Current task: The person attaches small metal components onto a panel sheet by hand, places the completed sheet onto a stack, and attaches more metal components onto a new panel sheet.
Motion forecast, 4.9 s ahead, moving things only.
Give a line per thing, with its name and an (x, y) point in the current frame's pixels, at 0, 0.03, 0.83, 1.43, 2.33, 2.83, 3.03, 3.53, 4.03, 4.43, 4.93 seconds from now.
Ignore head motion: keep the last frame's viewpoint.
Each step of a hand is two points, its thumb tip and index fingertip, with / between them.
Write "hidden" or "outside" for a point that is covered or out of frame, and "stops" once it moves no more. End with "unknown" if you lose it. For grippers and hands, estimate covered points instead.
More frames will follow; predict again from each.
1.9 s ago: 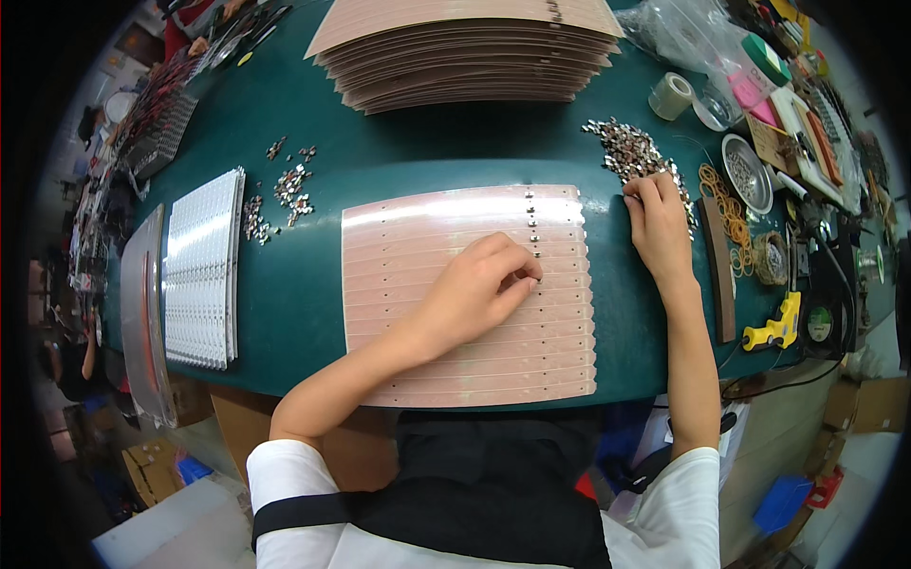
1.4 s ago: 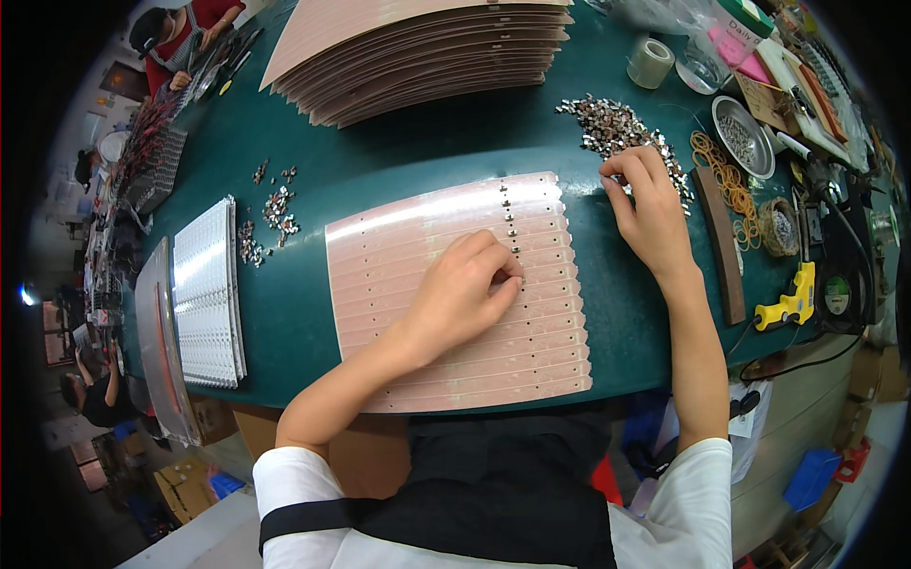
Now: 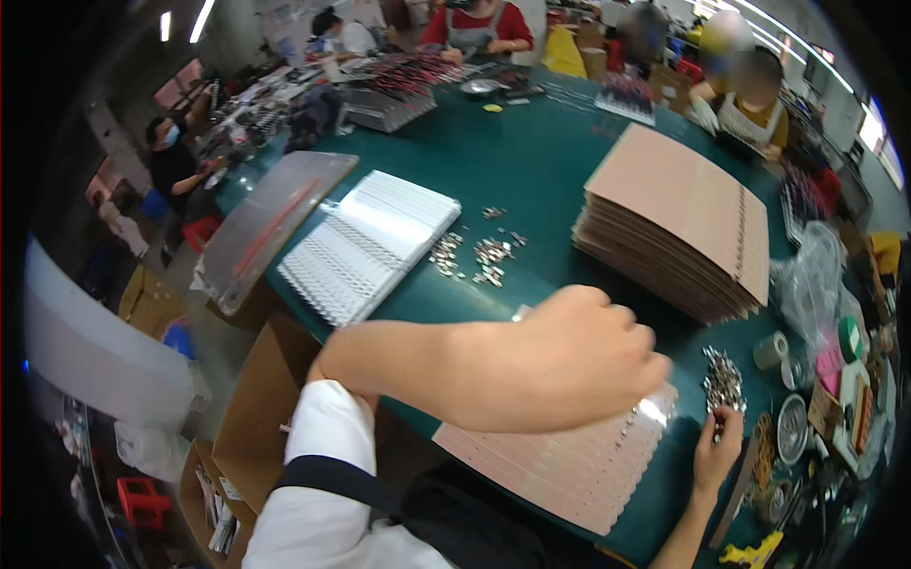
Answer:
left hand: (613, 380)/(618, 369) (588, 370)/(599, 362) (651, 481)/(670, 451) (659, 535)/(682, 514) (582, 498)/(603, 471) (488, 300)/(465, 301) (476, 297)/(464, 302) (481, 291)/(450, 242) (482, 265)/(457, 235) (453, 259)/(433, 224) (500, 244)/(482, 221)
right hand: (715, 414)/(718, 409) (714, 412)/(717, 407) (698, 403)/(701, 394) (708, 408)/(715, 400) (716, 409)/(722, 401) (706, 410)/(707, 402) (701, 410)/(702, 403) (704, 408)/(704, 401) (705, 409)/(705, 403) (702, 412)/(702, 405) (697, 413)/(697, 406)

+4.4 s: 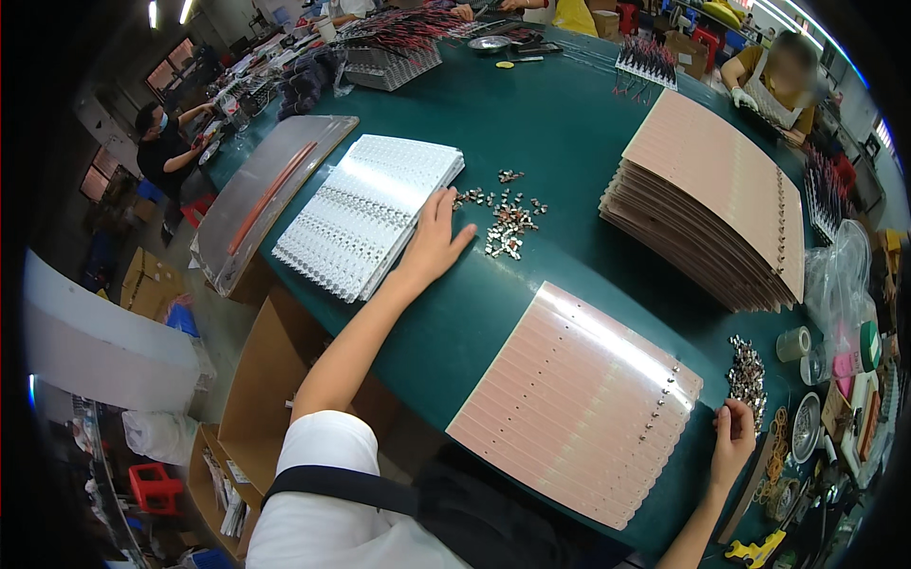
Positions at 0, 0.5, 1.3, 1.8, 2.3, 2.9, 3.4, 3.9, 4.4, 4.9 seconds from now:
small pile of metal components: (508, 219) (515, 214) (531, 209) stops
left hand: (472, 229)/(451, 190) (525, 215)/(505, 188) (527, 214)/(531, 202) (528, 209)/(528, 201) (525, 218)/(521, 218) (529, 228)/(533, 226) (534, 233)/(537, 229) (540, 238)/(544, 233) stops
right hand: (726, 410)/(727, 402) (720, 410)/(722, 403) (640, 456)/(646, 453) (635, 449)/(643, 448) (685, 434)/(689, 425) (728, 406)/(733, 406) (700, 451)/(698, 439) (631, 465)/(636, 458) (630, 465)/(635, 458) (676, 452)/(679, 444)

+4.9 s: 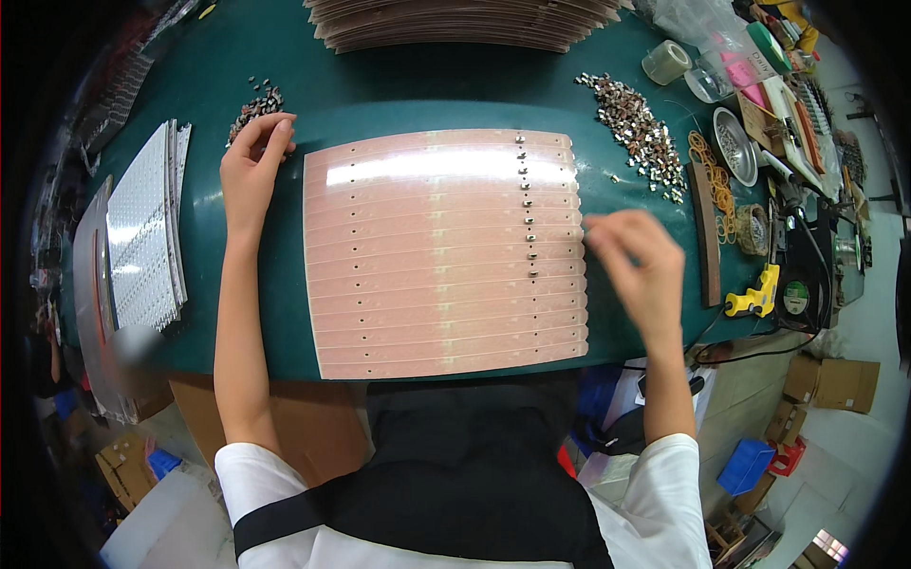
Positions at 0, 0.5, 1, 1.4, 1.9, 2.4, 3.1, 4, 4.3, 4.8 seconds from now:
right hand: (595, 235)/(594, 224) (584, 255)/(586, 248) (553, 294)/(557, 285) (550, 294)/(551, 285) (646, 161)/(643, 151) (567, 302)/(566, 292) (552, 310)/(554, 301) (556, 293)/(555, 280) (655, 184)/(657, 174) (576, 300)/(578, 291)

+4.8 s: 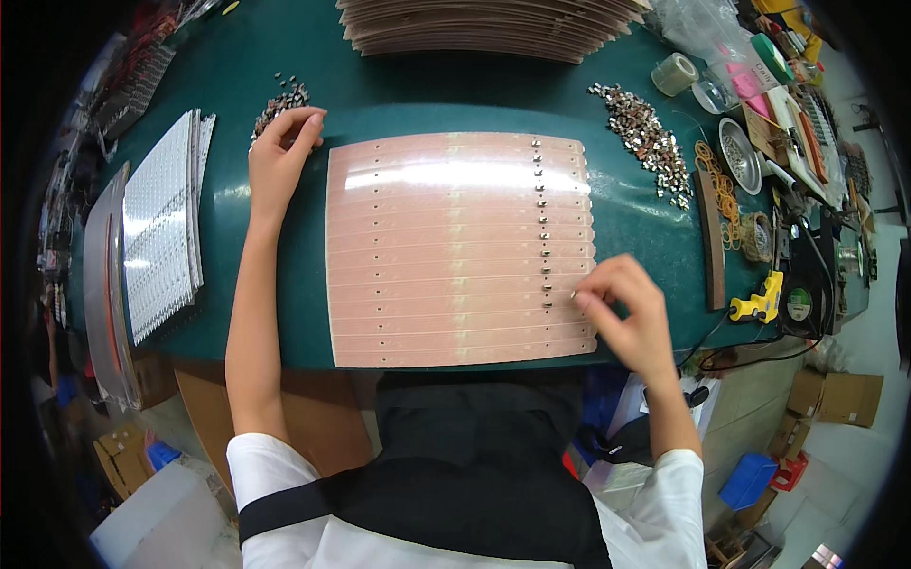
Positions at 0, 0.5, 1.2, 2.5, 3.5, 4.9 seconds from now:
left hand: (316, 119)/(320, 113) (316, 118)/(321, 111) (318, 121)/(322, 117) (320, 116)/(326, 111) (315, 117)/(319, 112) (278, 122)/(275, 109)
right hand: (582, 299)/(584, 289) (557, 325)/(561, 318) (668, 207)/(664, 197) (557, 341)/(559, 333) (632, 279)/(634, 273) (558, 357)/(560, 348)

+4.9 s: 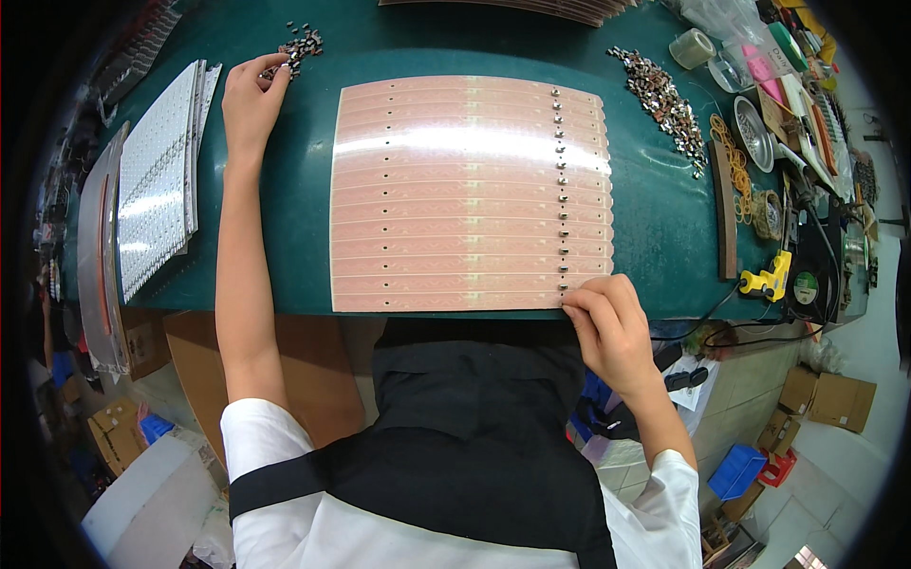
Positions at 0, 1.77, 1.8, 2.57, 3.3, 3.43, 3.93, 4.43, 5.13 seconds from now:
pink panel sheet: (473, 192) outside outside hidden outside outside outside stops
pink panel sheet with white back: (159, 181) (159, 181) (159, 181) (159, 181) (159, 181) (159, 181) (158, 178) (54, 221) (474, 166)
left hand: (285, 66)/(283, 54) (185, 125)/(216, 62) (168, 117)/(196, 50) (366, 46)/outside (145, 234)/(148, 219) (153, 212)/(156, 201) (216, 159)/(175, 163) unknown
right hand: (570, 309)/(574, 298) (733, 121)/(694, 69) (706, 112)/(673, 54) unknown

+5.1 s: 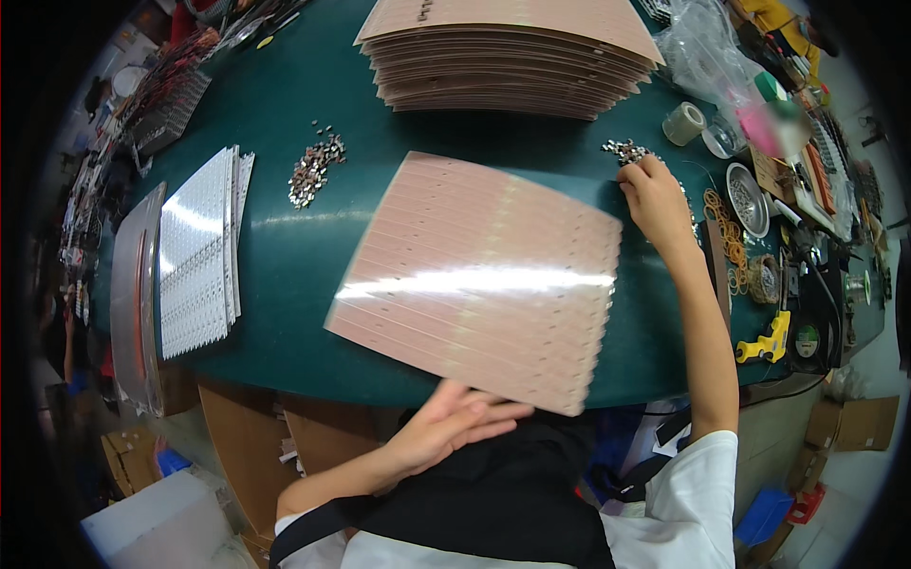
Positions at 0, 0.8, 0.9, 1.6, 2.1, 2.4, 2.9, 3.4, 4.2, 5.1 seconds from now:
pink panel sheet with white back: (481, 277) (498, 293) stops
left hand: (479, 404)/(486, 366) (443, 340)/(448, 271) unknown
right hand: (624, 185)/(623, 176) (581, 207)/(582, 204) (580, 208)/(581, 206) (609, 151)/(605, 140) (591, 219)/(592, 211) (585, 222)/(586, 213) (580, 222)/(582, 216) (626, 187)/(625, 180) (594, 229)/(589, 221) (581, 237)/(580, 230)

